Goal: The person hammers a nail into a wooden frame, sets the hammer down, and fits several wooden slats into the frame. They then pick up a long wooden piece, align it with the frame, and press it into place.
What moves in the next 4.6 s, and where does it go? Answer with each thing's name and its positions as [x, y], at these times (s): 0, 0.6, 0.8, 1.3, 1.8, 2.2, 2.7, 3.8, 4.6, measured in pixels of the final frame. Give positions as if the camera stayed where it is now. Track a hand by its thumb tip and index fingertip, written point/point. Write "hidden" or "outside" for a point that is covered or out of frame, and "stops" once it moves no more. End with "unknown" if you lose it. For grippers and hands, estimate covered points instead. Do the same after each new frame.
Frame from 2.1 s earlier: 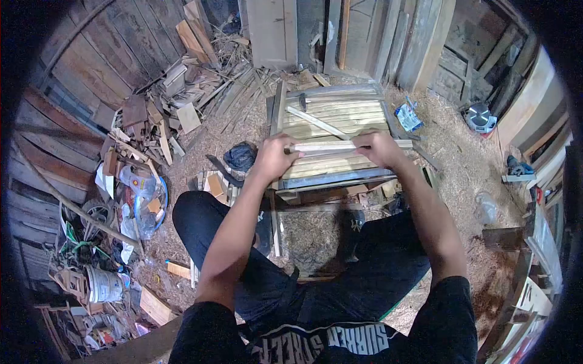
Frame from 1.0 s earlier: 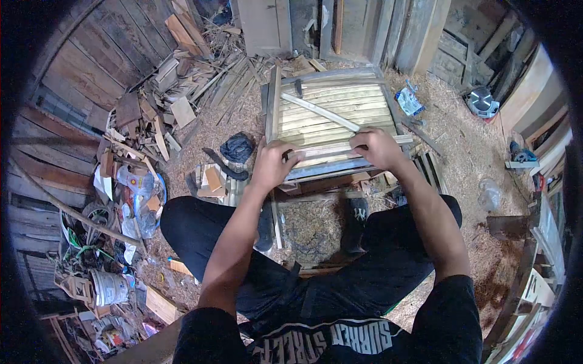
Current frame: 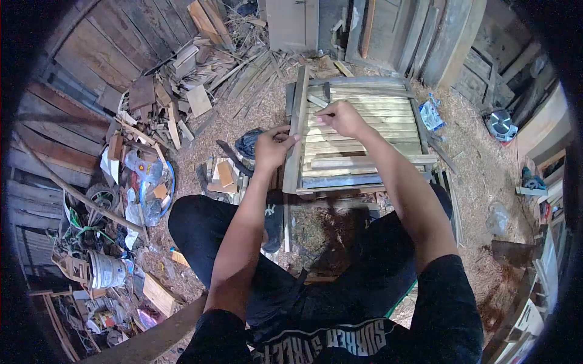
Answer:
L-shaped wooden frame (long rail with attached side piece): [297, 127] [298, 128] [299, 127] [306, 125] [304, 125] [305, 123] [305, 123] [316, 122] [324, 114]
loose wooden side strip: [372, 161] [372, 161] [372, 161] [372, 161] [372, 161] [372, 161] [377, 161] [397, 159] [411, 141]
left hand: [298, 138]/[286, 130] [302, 134]/[291, 131] [302, 134]/[294, 132] [304, 129]/[299, 127] [302, 129]/[295, 125] [303, 127]/[296, 123] [305, 127]/[298, 122] [313, 116]/[318, 113] [314, 99]/[321, 96]
right hand: [316, 120]/[315, 115] [305, 109]/[306, 106] [303, 109]/[304, 103] [303, 110]/[305, 100] [304, 113]/[307, 100] [313, 137]/[312, 121] [330, 172]/[322, 159] [342, 174]/[341, 154] [347, 155]/[342, 132]

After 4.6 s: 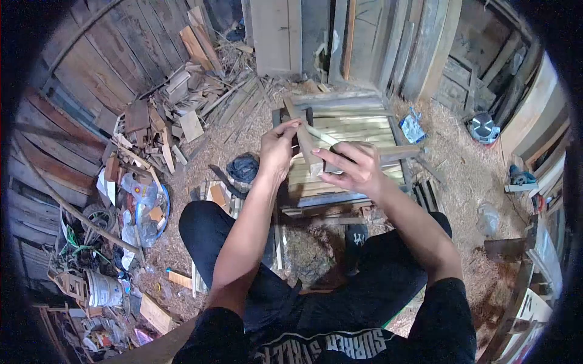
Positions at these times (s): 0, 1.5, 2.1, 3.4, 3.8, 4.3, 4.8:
L-shaped wooden frame (long rail with attached side piece): [303, 136] [357, 46] [405, 49] [410, 54] stops
loose wooden side strip: [381, 155] [413, 114] [431, 131] [436, 132] stops
left hand: [294, 124]/[301, 121] [328, 52]/[352, 28] [404, 59]/[411, 39] [419, 67]/[409, 46] [445, 87]/[452, 67] [457, 84]/[474, 73] [465, 83]/[479, 72]
right hand: [323, 172]/[315, 152] [436, 83]/[434, 68] [469, 89]/[453, 95] [461, 100]/[447, 96] [464, 102]/[447, 99] [456, 100]/[445, 93] [460, 96]/[455, 83]

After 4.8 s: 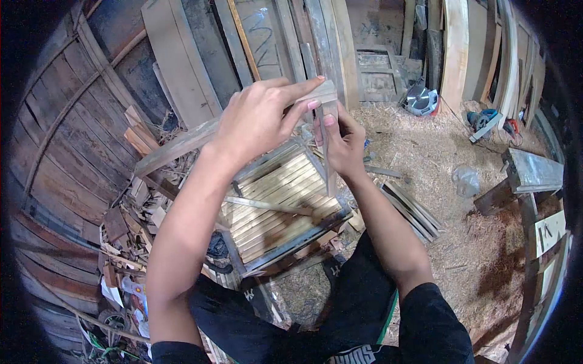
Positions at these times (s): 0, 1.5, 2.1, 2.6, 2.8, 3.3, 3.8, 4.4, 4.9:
L-shaped wooden frame (long rail with attached side piece): [232, 123] [230, 123] [234, 124] [233, 125] [231, 127] [235, 125] [240, 126] [250, 131] [250, 133]
loose wooden side strip: [328, 155] [321, 158] [329, 165] [328, 164] [327, 166] [329, 165] [330, 166] [337, 170] [342, 171]
left hand: [305, 105]/[320, 79] [296, 120]/[316, 89] [304, 117]/[321, 88] [304, 116]/[316, 89] [297, 120]/[308, 94] [299, 123]/[315, 94] [301, 125]/[319, 95] [314, 131]/[334, 101] [318, 132]/[331, 101]
right hand: [322, 114]/[317, 101] [308, 126]/[303, 125] [319, 124]/[313, 117] [312, 129]/[318, 111] [310, 131]/[315, 112] [311, 132]/[319, 112] [314, 131]/[319, 112] [328, 133]/[329, 115] [333, 137]/[341, 109]

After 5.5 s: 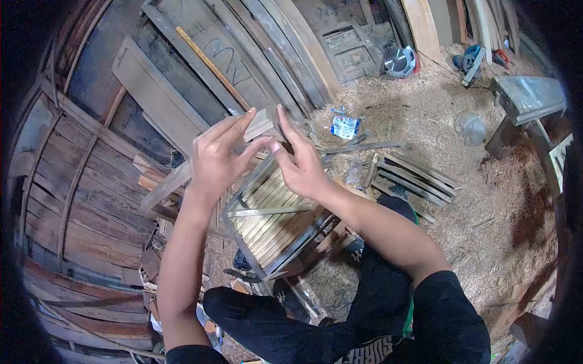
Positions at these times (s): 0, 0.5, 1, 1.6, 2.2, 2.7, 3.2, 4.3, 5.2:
L-shaped wooden frame (long rail with attached side piece): [200, 162] [204, 161] [208, 162] [207, 162] [198, 167] [194, 174] [193, 173] [193, 171] [197, 169]
loose wooden side strip: [293, 166] [296, 168] [299, 169] [293, 167] [296, 162] [293, 170] [285, 170] stops
left hand: [264, 139]/[256, 110] [259, 141]/[255, 109] [260, 144]/[255, 112] [246, 135]/[252, 113] [251, 140]/[256, 112] [253, 137]/[253, 120] [249, 140]/[252, 124] [243, 135]/[247, 121] [181, 190]/[179, 165]
right hand: [275, 145]/[283, 103] [279, 147]/[289, 104] [278, 149]/[290, 106] [267, 143]/[271, 115] [261, 133]/[264, 119] [268, 133]/[269, 118] [271, 132]/[270, 119] [271, 128]/[268, 117] [273, 125]/[271, 115]

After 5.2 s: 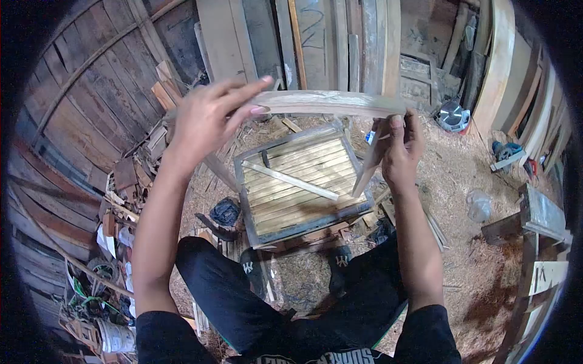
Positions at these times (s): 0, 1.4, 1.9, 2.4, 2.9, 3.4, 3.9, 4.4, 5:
L-shaped wooden frame (long rail with attached side piece): [287, 102] [264, 104] [254, 105] [247, 107] [249, 106] [247, 108] [250, 106] [254, 106] [258, 108]
loose wooden side strip: [373, 159] [366, 158] [362, 162] [351, 162] [349, 163] [346, 163] [349, 164] [343, 167] [340, 172]
left hand: [251, 112]/[268, 85] [233, 108]/[239, 91] [198, 118]/[207, 99] [199, 117]/[209, 97] [198, 119]/[206, 97] [197, 120]/[208, 101] [198, 118]/[208, 100] [183, 138]/[172, 121] [266, 198]/[266, 192]
right hand: [393, 114]/[389, 103] [298, 114]/[281, 96] [297, 106]/[279, 96] [297, 107]/[277, 97] [293, 107]/[285, 99] [290, 109]/[282, 100] [296, 107]/[269, 96] [295, 108]/[271, 98] [290, 109]/[267, 100]

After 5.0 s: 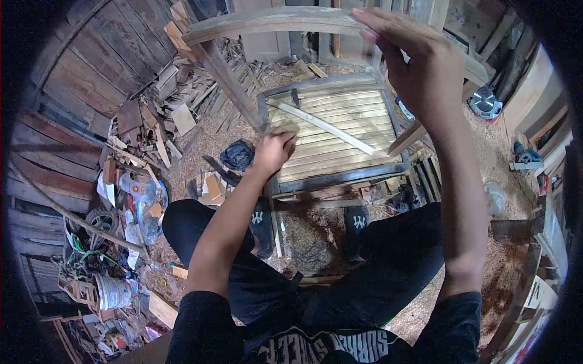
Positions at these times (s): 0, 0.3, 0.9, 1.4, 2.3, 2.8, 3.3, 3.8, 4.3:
left hand: [294, 142]/[294, 135] [292, 142]/[300, 134] [289, 144]/[299, 135] [295, 142]/[301, 134] [292, 144]/[304, 134] [296, 137]/[304, 129] [297, 132]/[305, 126] [300, 137]/[302, 133] [303, 133]/[304, 128]
right hand: [373, 34]/[350, 13] [376, 30]/[363, 14] [372, 30]/[359, 12] stops

